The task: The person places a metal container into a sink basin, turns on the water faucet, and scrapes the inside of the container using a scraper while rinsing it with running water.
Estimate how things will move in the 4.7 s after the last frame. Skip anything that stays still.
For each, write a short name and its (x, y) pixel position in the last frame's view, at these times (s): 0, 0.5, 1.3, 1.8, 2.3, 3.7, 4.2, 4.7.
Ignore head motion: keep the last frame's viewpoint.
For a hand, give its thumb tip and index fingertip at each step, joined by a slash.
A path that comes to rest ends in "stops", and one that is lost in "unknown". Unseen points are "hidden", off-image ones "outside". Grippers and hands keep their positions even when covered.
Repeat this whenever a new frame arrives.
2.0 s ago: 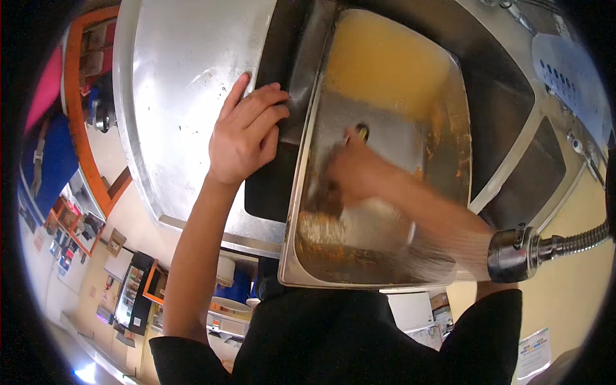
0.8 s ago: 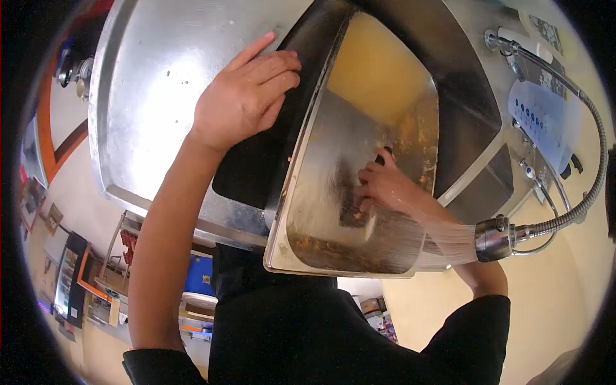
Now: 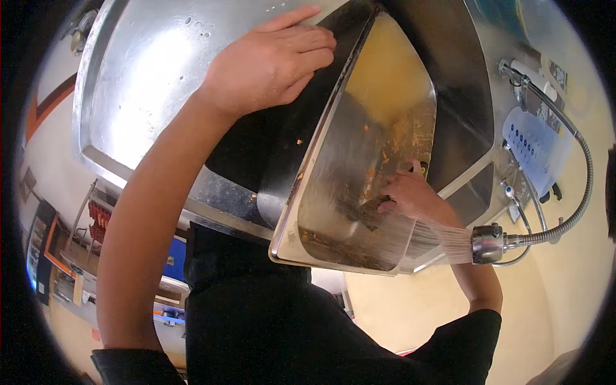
metal scraper with black and yellow handle: (390, 197) (415, 193) (453, 163) (441, 129) (445, 139) (415, 145) (412, 121) (401, 157)
left hand: (312, 66)/(325, 59) (313, 67)/(320, 60) (307, 66)/(320, 57) (307, 67)/(326, 56) (310, 63)/(324, 55) (335, 97)/(327, 94) (339, 94)/(331, 94) (347, 93)/(336, 92)
right hand: (384, 203)/(388, 189) (409, 197)/(418, 185) (459, 176)/(462, 160) (444, 140)/(444, 130) (446, 142)/(443, 145) (425, 150)/(424, 142) (420, 138)/(419, 132) (413, 153)/(409, 151)

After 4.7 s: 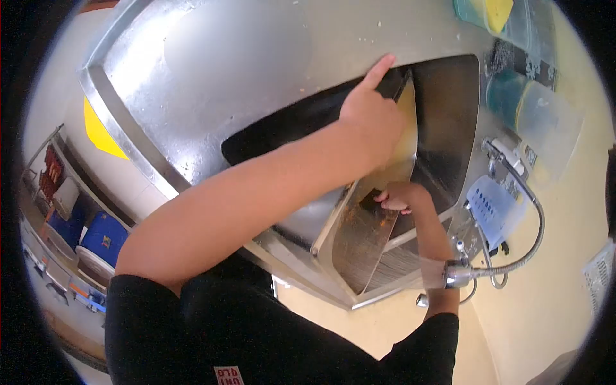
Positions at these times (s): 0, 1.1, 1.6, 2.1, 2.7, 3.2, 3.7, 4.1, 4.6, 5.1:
metal scraper with black and yellow handle: (379, 198) (380, 300) (378, 322) (393, 308) (393, 301) (399, 300) (410, 257) (425, 218) (428, 229) (427, 190)
left hand: (379, 133)/(367, 128) (365, 304)/(369, 283) (361, 309)/(354, 295) (356, 308)/(347, 292) (356, 308)/(347, 291) (357, 306)/(348, 291) (357, 307)/(349, 292) (358, 309)/(350, 293) (357, 309)/(351, 292) (357, 310)/(356, 295)
right hand: (392, 197)/(386, 194) (366, 313)/(381, 303) (369, 333)/(379, 321) (380, 316)/(393, 306) (381, 312)/(392, 300) (387, 310)/(397, 298) (400, 266)/(404, 258) (414, 224)/(414, 219) (416, 238)/(416, 231) (423, 192)/(422, 190)

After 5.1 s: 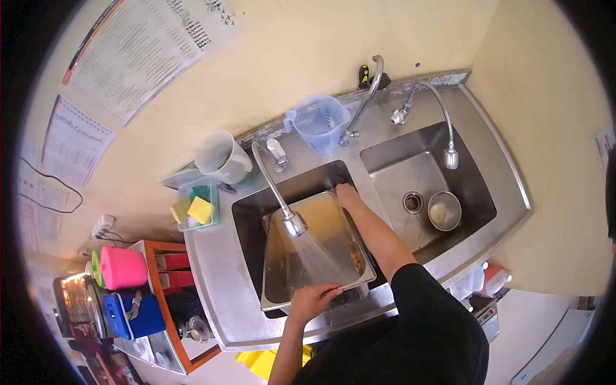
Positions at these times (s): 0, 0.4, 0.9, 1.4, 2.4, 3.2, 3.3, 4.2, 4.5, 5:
metal scraper with black and yellow handle: (337, 191) (335, 191) (332, 194) (352, 227) (379, 235) (344, 236) (342, 225) (342, 237) (342, 244) (342, 243)
flexible chrome spray faucet: (286, 209) (286, 209) (286, 209) (286, 209) (303, 197) (297, 199) stops
left hand: (341, 292)/(338, 287) (340, 292)/(337, 288) (341, 287)/(330, 295) (310, 248)/(313, 238) (324, 214)/(308, 200) (315, 218)/(296, 203) stops
right hand: (337, 195)/(339, 193) (344, 201)/(344, 197) (337, 201)/(338, 199) (364, 241)/(360, 223) (387, 253)/(386, 232) (341, 231)/(343, 220) (341, 225)/(345, 216) (342, 240)/(344, 232) (346, 237)/(344, 233) (348, 235)/(342, 233)

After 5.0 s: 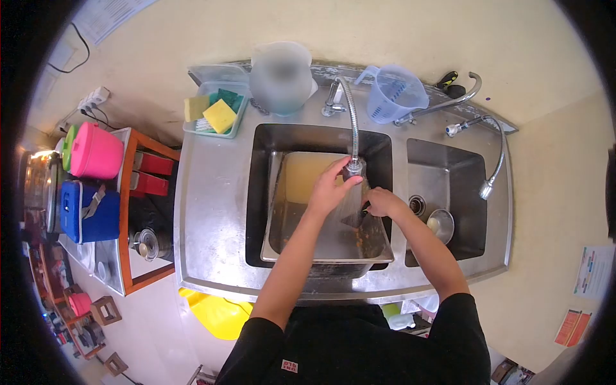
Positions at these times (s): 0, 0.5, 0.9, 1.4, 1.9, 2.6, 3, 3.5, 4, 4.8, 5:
metal scraper with black and yellow handle: (360, 215) (362, 224) (361, 221) (361, 221) (360, 226) (363, 226) (365, 222) (373, 231) (363, 212) (368, 229) (363, 203)
right hand: (369, 210)/(364, 205) (365, 221)/(367, 215) (364, 217)/(365, 212) (364, 218)/(365, 212) (361, 222)/(360, 219) (366, 222)/(364, 216) (368, 221)/(368, 214) (376, 219)/(376, 211) (370, 211)/(371, 206) (369, 220)/(370, 215) (369, 207)/(372, 201)

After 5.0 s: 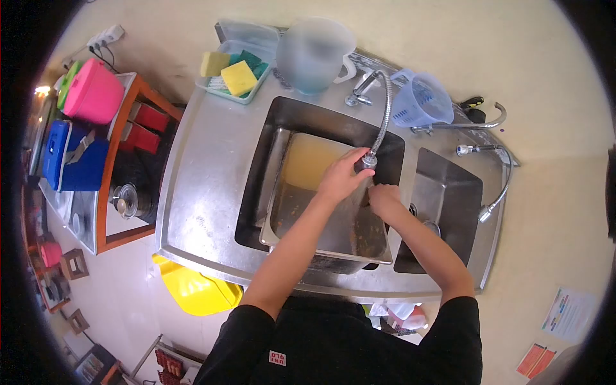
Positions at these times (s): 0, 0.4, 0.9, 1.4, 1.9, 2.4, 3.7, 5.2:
rectangular metal pan: (328, 199) (328, 199) (323, 196) (320, 187) stops
metal scraper with black and yellow handle: (368, 200) (355, 195) (342, 189) (332, 184) (350, 169) (313, 158) (304, 163) (339, 171)
left hand: (371, 172)/(364, 147) (360, 169)/(356, 144) (313, 232)/(307, 229) (307, 216)/(299, 220) (295, 203)/(293, 192) stops
right hand: (373, 206)/(376, 201) (369, 224)/(373, 220) (335, 205)/(337, 204) (328, 166)/(331, 169) (343, 170)/(350, 178) (313, 158)/(318, 162) (305, 165)/(309, 170) (335, 182)/(340, 186)

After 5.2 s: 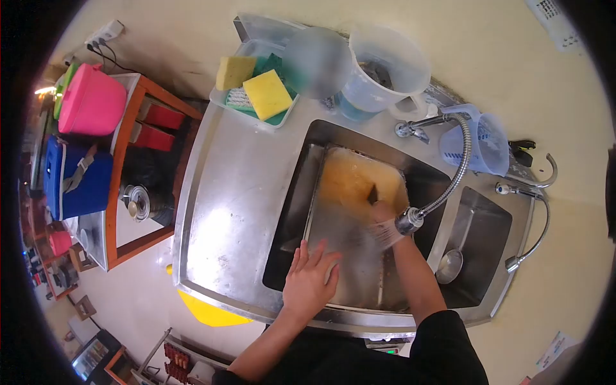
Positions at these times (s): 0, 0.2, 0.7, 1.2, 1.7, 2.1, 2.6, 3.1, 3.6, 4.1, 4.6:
rectangular metal pan: (356, 229) (357, 227) (357, 227) (356, 227) (360, 233) (355, 228) (352, 230) (351, 233) (353, 233) (362, 239) (369, 267)
metal scraper with black and yellow handle: (374, 198) (387, 197) (364, 181) (383, 206) (366, 176) hidden hidden hidden (363, 188) (333, 197) (412, 238)
left hand: (337, 267)/(336, 256) (337, 267)/(336, 255) (337, 267)/(337, 256) (337, 268)/(336, 256) (337, 268)/(337, 257) (335, 269)/(334, 256) (332, 268)/(331, 257) (331, 269)/(331, 258) (334, 271)/(334, 259) (339, 274)/(338, 262) (361, 311)/(348, 302)
right hand: (369, 210)/(374, 214) (377, 205)/(380, 203) (354, 188)/(358, 189) (374, 192)/(379, 190) (363, 190)/(367, 193) (352, 181)/(357, 183) (370, 189)/(375, 188) (374, 187)/(380, 189) (356, 193)/(359, 194) (338, 202)/(342, 201) (414, 235)/(415, 236)

